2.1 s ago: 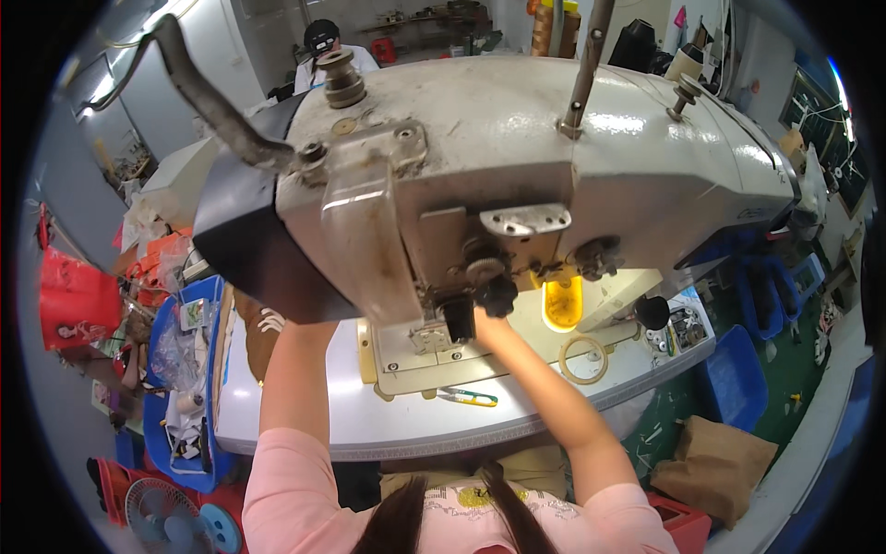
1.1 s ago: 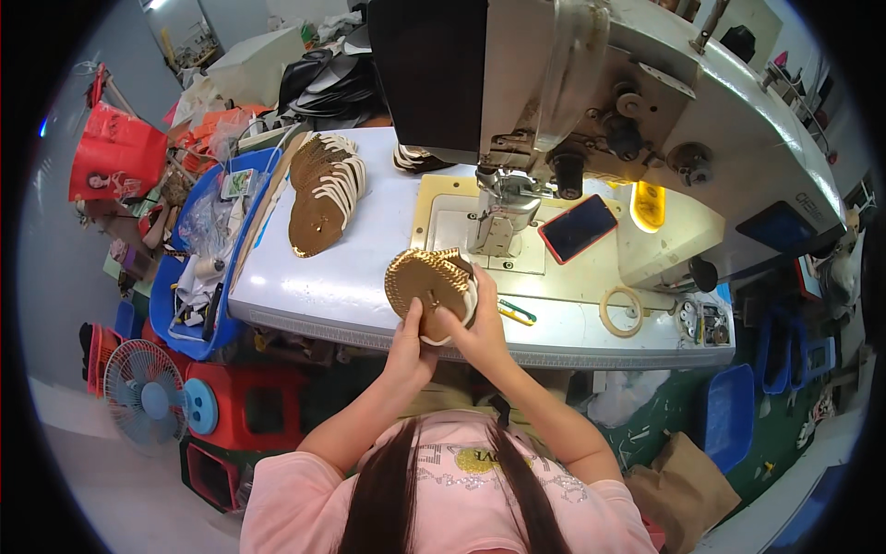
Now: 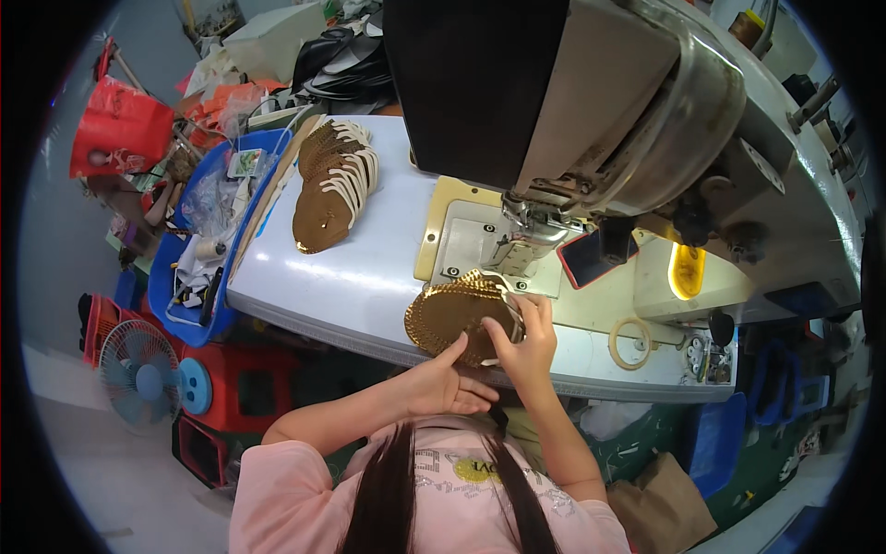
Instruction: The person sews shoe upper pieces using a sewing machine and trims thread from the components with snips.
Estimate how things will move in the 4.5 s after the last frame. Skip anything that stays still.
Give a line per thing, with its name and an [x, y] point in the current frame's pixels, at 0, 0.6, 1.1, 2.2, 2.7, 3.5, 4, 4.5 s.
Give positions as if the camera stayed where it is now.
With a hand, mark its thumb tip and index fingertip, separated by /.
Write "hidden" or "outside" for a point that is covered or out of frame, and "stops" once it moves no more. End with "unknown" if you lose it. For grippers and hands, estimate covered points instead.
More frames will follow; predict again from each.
stack of gold shoe uppers: [462, 320] [510, 323] [500, 326] [495, 309] stops
gold shoe upper with white strap: hidden hidden hidden [488, 304] [494, 268] [493, 264] [492, 259] [483, 251]
left hand: [460, 342]/[488, 381] [499, 333]/[488, 296] [511, 328]/[523, 291] [487, 281]/[478, 275] [507, 222]/[504, 220] [502, 219]/[502, 206] [503, 212]/[503, 197] [415, 234]/[478, 239]
right hand: [499, 323]/[518, 304] [536, 332]/[549, 314] [539, 312]/[546, 309] [598, 218]/[613, 197] [598, 218]/[616, 195] [594, 232]/[604, 209] [613, 244]/[624, 234] [601, 283]/[601, 277]

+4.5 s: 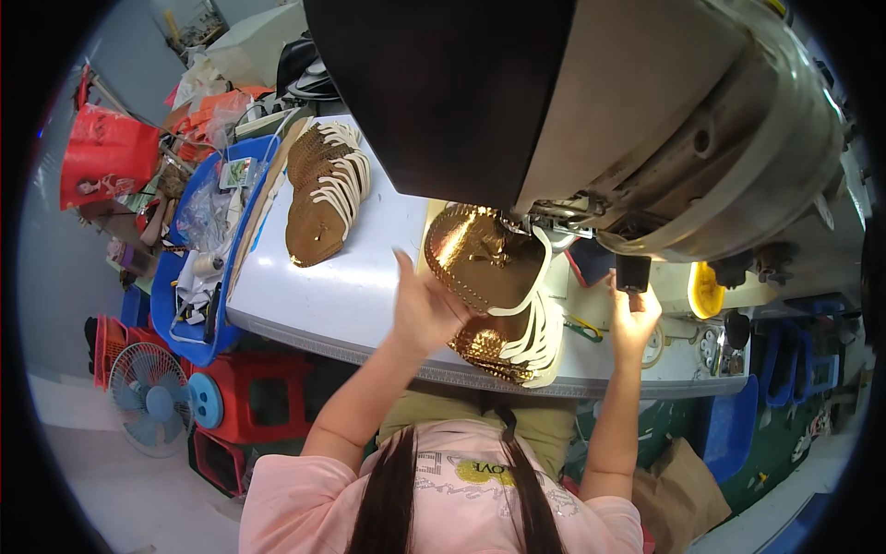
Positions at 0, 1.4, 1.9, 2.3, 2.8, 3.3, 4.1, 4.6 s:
gold shoe upper with white strap: [485, 258] hidden [474, 242] [473, 238] [482, 237] stops
black tension knob: [720, 244] [720, 244] [720, 244] [720, 244] [720, 244] [720, 244] [696, 235] [716, 260]
right hand: [611, 280]/[612, 273] [602, 202]/[613, 190] [599, 204]/[611, 189] [595, 227]/[610, 211] [606, 289]/[605, 283] [641, 285]/[719, 302] [670, 238]/[744, 252] [661, 257]/[743, 257]

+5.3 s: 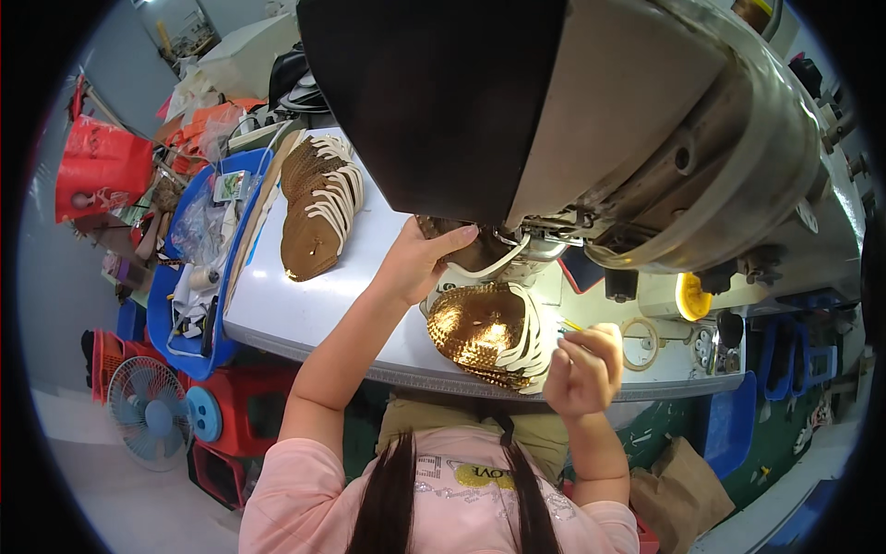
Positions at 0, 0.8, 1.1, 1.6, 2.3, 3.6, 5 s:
gold shoe upper with white strap: [473, 245] [450, 252] [449, 251] [451, 252] [447, 244] [454, 260] [483, 289]
left hand: [470, 229]/[466, 208] [464, 260]/[464, 233] [469, 263]/[467, 241] [476, 265]/[473, 242] [483, 245]/[478, 227] [501, 263]/[506, 266] [468, 236]/[471, 229]
right hand: [561, 342]/[565, 340] [508, 276]/[502, 291] [507, 279]/[503, 293] [518, 275]/[510, 284] [556, 297]/[548, 301] [593, 328]/[588, 329] [540, 268]/[536, 288]

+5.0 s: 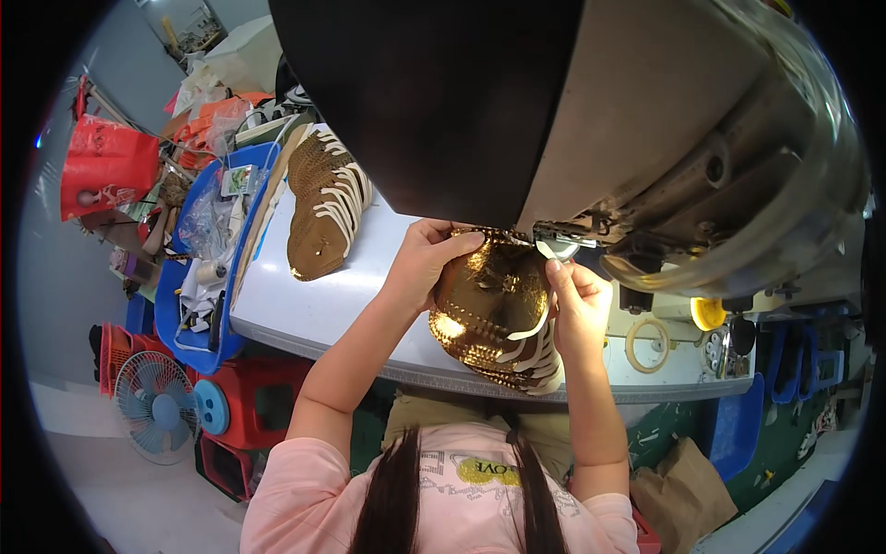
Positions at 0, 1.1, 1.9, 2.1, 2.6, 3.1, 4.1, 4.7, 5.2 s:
gold shoe upper with white strap: [491, 287] [480, 255] [478, 256] [476, 253] [476, 251] [478, 259] [456, 267] [466, 259] [468, 245]
green and yellow thread snips: [590, 337] [590, 337] [590, 337] [590, 337] [590, 337] [590, 337] [566, 327] [629, 311] [614, 262]
black tension knob: hidden [681, 237] [676, 236] [675, 219] [664, 230] [680, 258] stops
left hand: [476, 233]/[480, 226] [433, 263]/[464, 245] [463, 270]/[468, 251] [457, 266]/[471, 252] [461, 265]/[473, 249] [480, 276]/[475, 249] [471, 285]/[471, 256] [461, 267]/[475, 251] [461, 267]/[490, 261]
right hand: [550, 266]/[545, 286] [649, 256]/[728, 266] [674, 258]/[736, 272] [665, 251]/[714, 255] [661, 267]/[716, 252] [613, 341]/[628, 337] [566, 337]/[576, 325] [607, 291]/[596, 279] [579, 257]/[581, 243]

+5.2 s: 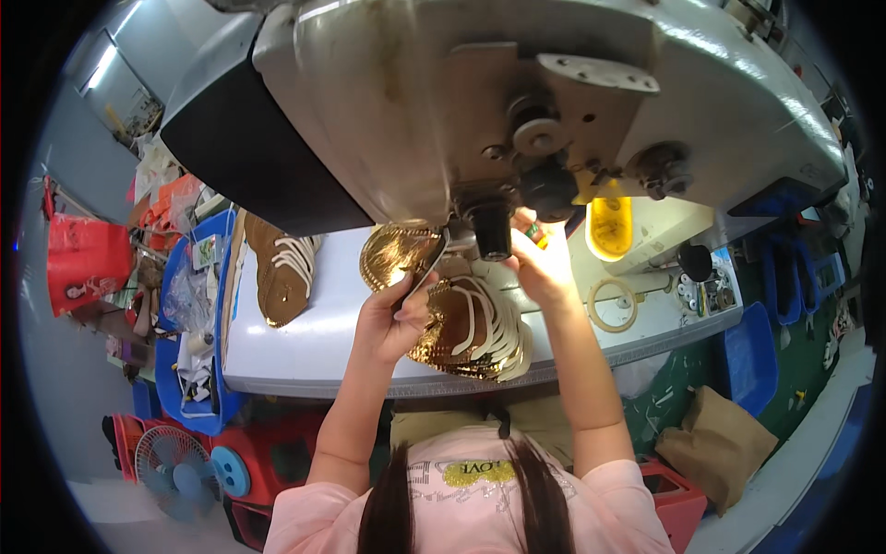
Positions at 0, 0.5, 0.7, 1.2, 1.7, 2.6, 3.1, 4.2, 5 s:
gold shoe upper with white strap: [403, 258] [407, 267] [407, 269] [423, 275] [420, 249] [421, 266] stops
green and yellow thread snips: [533, 233] hidden hidden hidden hidden hidden hidden hidden [560, 318]
metal bobbin cover: hidden [542, 240] hidden hidden hidden hidden hidden [513, 228] [513, 228]
left hand: [399, 277]/[425, 266] [414, 280]/[425, 285] [413, 278]/[428, 286] [392, 271]/[406, 259] [445, 285]/[445, 253] [453, 259]/[449, 254] [453, 253]/[450, 244] [440, 242]/[446, 219] [532, 347]/[539, 332]
right hand: [496, 238]/[499, 226] [546, 249]/[552, 221] [544, 258]/[553, 238] [491, 251]/[504, 244] [476, 251]/[495, 244] [500, 246]/[503, 228] [496, 254]/[494, 222] [470, 248]/[483, 248] [608, 311]/[615, 305]

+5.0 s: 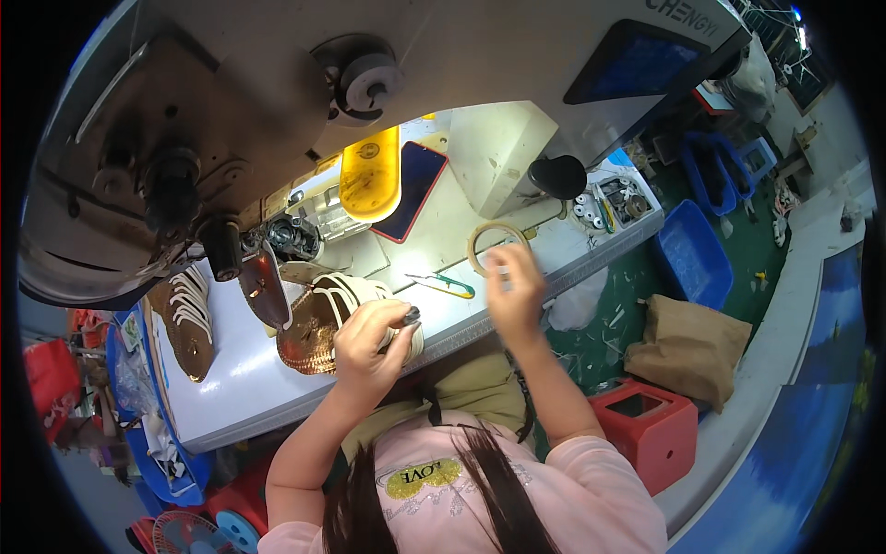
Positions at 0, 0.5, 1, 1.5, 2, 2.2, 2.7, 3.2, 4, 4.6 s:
second pair of thread snips: hidden [608, 201] [609, 212] [615, 211] [574, 233] [557, 226] [504, 246] [504, 246] [503, 239] [438, 296]
small metal bobbin case: [410, 316] [250, 369] [254, 360] [236, 340] [238, 334] [230, 344] [233, 333] [159, 318] [334, 366] [389, 318]
left hand: [407, 328]/[404, 311] [253, 372]/[246, 368] [261, 368]/[253, 350] [234, 347]/[229, 338] [233, 339]/[230, 332] [228, 347]/[226, 342] [230, 336]/[227, 328] [159, 324]/[153, 311] [328, 367]/[317, 360] [382, 325]/[382, 313]
right hand: [492, 260]/[497, 251] [601, 204]/[612, 204] [603, 208]/[611, 207] [603, 212]/[612, 206] [567, 227]/[572, 217] [555, 225]/[567, 216] [281, 388]/[262, 368] [297, 400]/[279, 379] [517, 245]/[524, 236] [447, 324]/[425, 304]

